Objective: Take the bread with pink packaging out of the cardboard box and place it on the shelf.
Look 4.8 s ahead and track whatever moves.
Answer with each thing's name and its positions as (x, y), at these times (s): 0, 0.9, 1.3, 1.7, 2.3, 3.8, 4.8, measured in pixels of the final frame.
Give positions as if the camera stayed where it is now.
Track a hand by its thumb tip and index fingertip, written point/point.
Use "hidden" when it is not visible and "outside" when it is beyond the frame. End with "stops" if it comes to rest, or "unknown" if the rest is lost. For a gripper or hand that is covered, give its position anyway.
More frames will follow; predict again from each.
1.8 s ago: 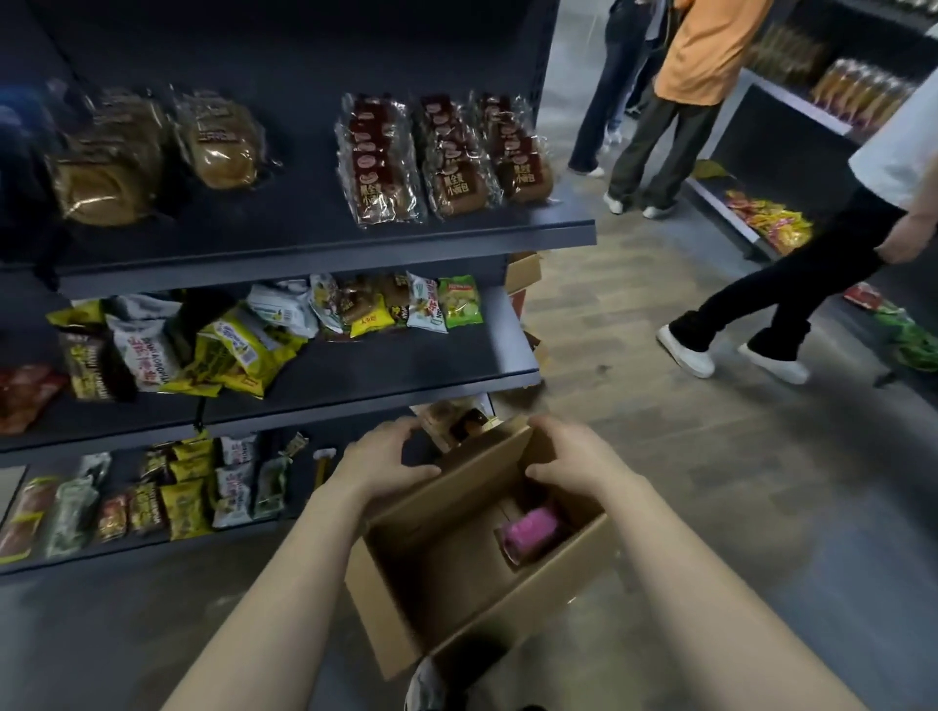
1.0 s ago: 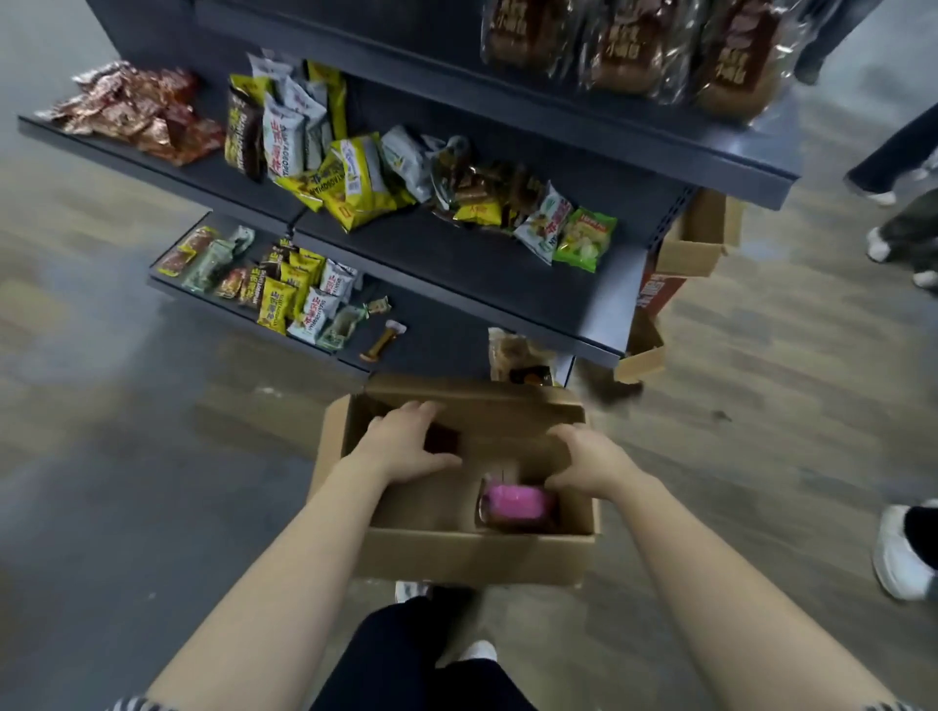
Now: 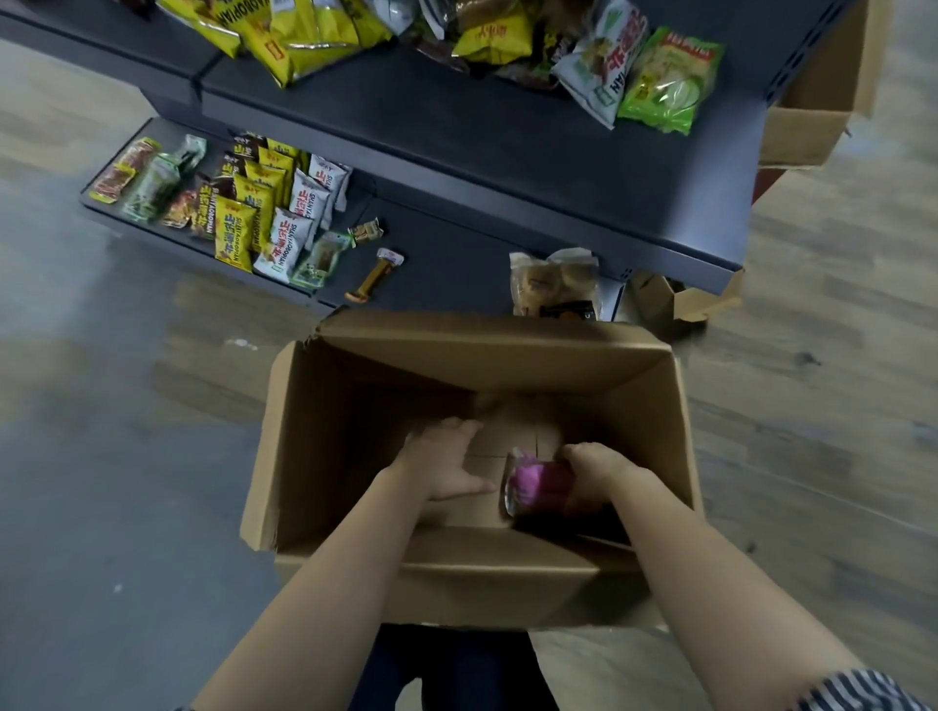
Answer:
bread in pink packaging: (539, 487) (554, 458) (605, 419) (706, 408) (684, 349) (588, 200) (719, 359)
left hand: (497, 484)/(482, 420) (499, 493)/(481, 405) (570, 473)/(533, 350) (622, 501)/(686, 280) (656, 380)/(601, 363) (643, 271)/(571, 251) (729, 577)/(588, 148)
right hand: (560, 508)/(557, 464) (564, 487)/(561, 431) (620, 468)/(613, 380) (715, 484)/(665, 339) (874, 310)/(758, 193) (763, 276)/(779, 98) (781, 455)/(767, 224)

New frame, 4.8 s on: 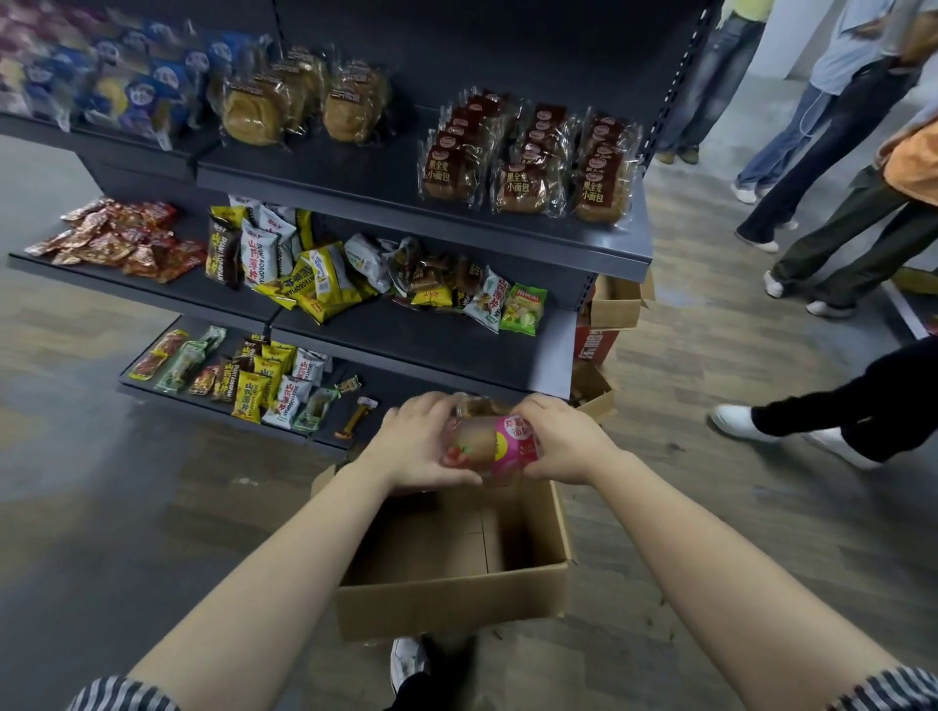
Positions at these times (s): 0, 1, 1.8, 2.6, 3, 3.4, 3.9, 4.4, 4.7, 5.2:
bread in pink packaging: (488, 446) (328, 465) outside outside outside outside outside outside stops
left hand: (482, 480)/(461, 398) (290, 513)/(291, 440) outside outside outside outside outside outside outside outside
right hand: (515, 469)/(508, 411) (361, 491)/(343, 414) outside outside outside outside outside outside outside outside

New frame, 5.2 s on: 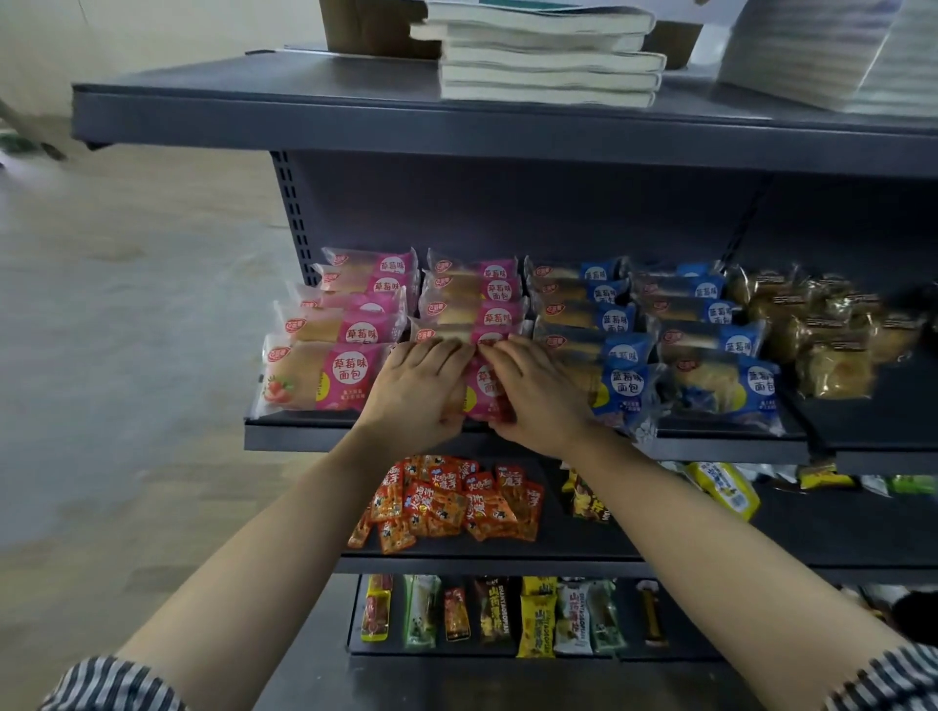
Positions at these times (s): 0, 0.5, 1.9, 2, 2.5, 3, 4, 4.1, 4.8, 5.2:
left hand: (455, 424)/(459, 353) (456, 421)/(476, 348) (527, 437)/(514, 354) (543, 439)/(533, 359) (548, 428)/(547, 362) (540, 427)/(538, 355) (283, 307)/(271, 303) (305, 326)/(303, 319) (321, 332)/(310, 316) (336, 337)/(323, 326)
right hand: (489, 424)/(488, 343) (500, 433)/(502, 340) (556, 431)/(554, 352) (570, 434)/(569, 353) (608, 424)/(597, 363) (554, 427)/(562, 349) (344, 410)/(324, 338) (347, 413)/(330, 343) (426, 425)/(435, 353) (432, 424)/(437, 353)

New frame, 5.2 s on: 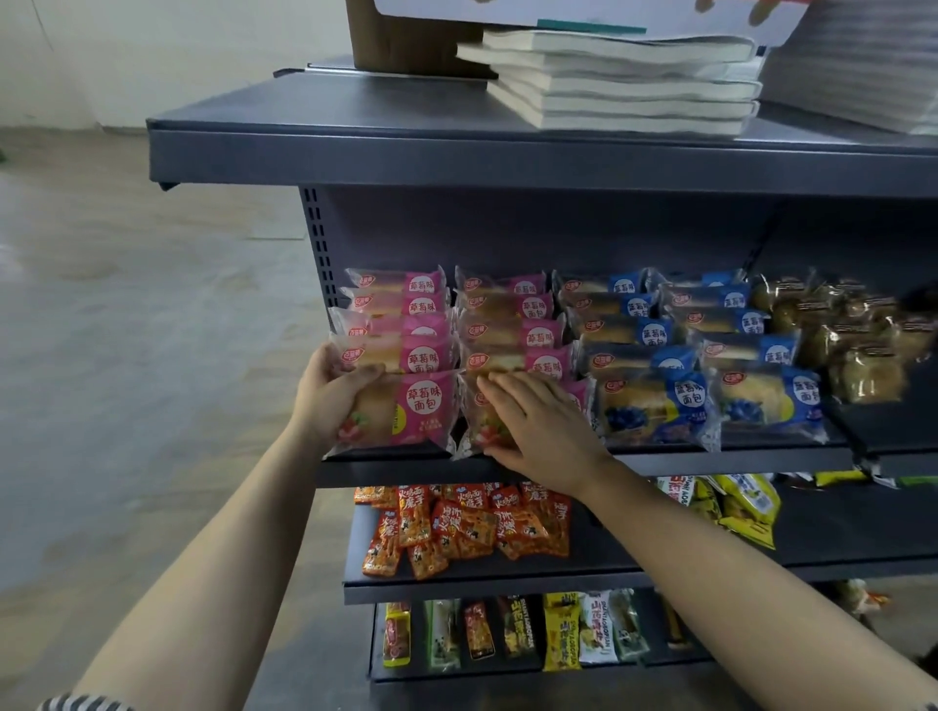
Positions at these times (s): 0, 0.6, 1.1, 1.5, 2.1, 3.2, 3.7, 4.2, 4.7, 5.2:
left hand: (381, 365)/(365, 354) (334, 325)/(359, 348) (334, 290)/(367, 308) (344, 289)/(376, 313) (486, 363)/(463, 308) (506, 446)/(506, 363) (552, 463)/(539, 365) (652, 458)/(648, 369) (777, 441)/(778, 363) (796, 414)/(798, 346)
right hand: (486, 451)/(488, 378) (445, 459)/(438, 374) (423, 441)/(391, 385) (421, 444)/(394, 383) (495, 457)/(497, 367) (534, 453)/(535, 368) (560, 466)/(567, 373) (675, 445)/(666, 390) (780, 454)/(776, 392) (811, 441)/(802, 376)

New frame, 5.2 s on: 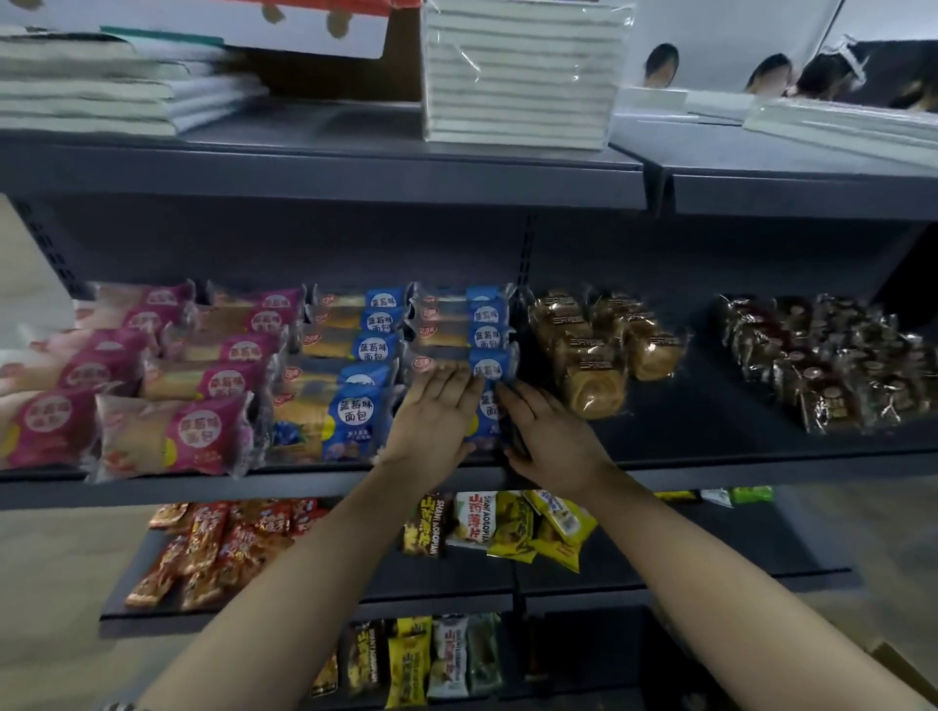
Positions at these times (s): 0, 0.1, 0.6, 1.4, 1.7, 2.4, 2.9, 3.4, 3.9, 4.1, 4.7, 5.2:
left hand: (482, 429)/(481, 359) (479, 432)/(479, 361) (469, 438)/(471, 369) (507, 435)/(499, 356) (581, 413)/(568, 334) (614, 402)/(608, 331) (677, 369)/(659, 311) (677, 371)/(668, 311) (676, 375)/(668, 313) (680, 375)/(668, 313) (695, 389)/(683, 325) (725, 445)/(711, 377)
right hand: (508, 457)/(503, 390) (506, 453)/(499, 387) (505, 443)/(498, 379) (503, 427)/(509, 374) (580, 408)/(574, 363) (616, 407)/(606, 355) (697, 321)/(692, 305) (683, 308)/(654, 325) (665, 310)/(635, 329) (675, 305)/(646, 323) (695, 348)/(680, 337) (715, 430)/(708, 379)

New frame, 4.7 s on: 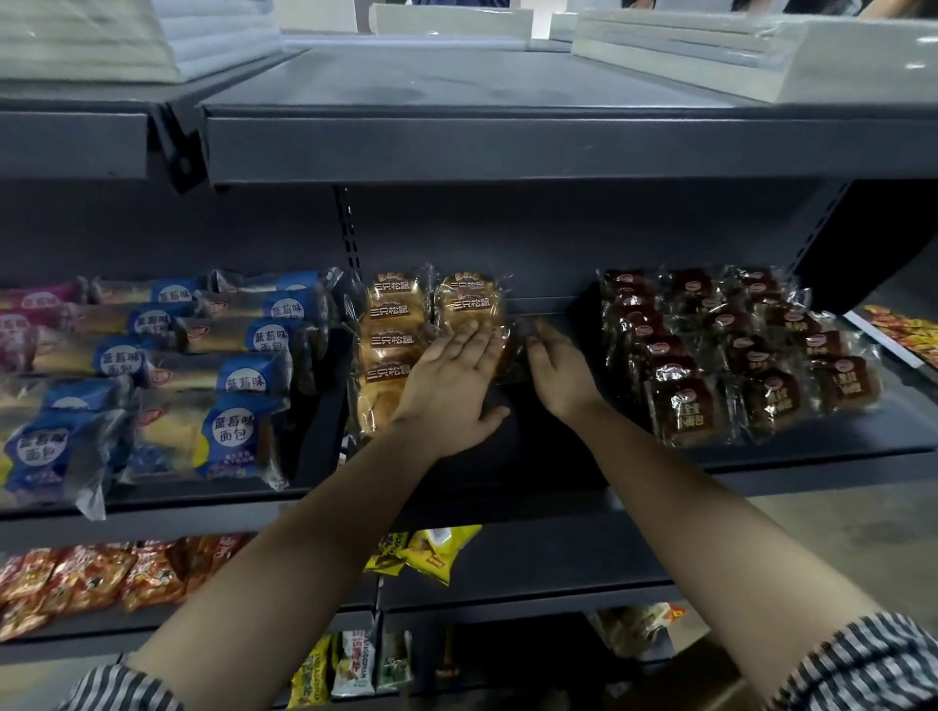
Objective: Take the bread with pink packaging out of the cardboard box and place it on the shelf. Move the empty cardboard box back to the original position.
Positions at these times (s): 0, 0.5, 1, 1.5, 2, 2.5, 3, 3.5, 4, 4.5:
open brown cardboard box: (696, 674) (696, 674) (696, 674) (696, 674) (696, 674) (696, 674) (696, 674) outside outside outside
left hand: (512, 397)/(502, 318) (527, 471)/(519, 385) (539, 617)/(527, 507) outside/(632, 608) outside outside/(732, 684) outside/(698, 692) outside outside outside
right hand: (532, 343)/(524, 328) (532, 447)/(531, 384) (604, 613)/(606, 532) outside/(830, 676) outside outside outside outside outside outside

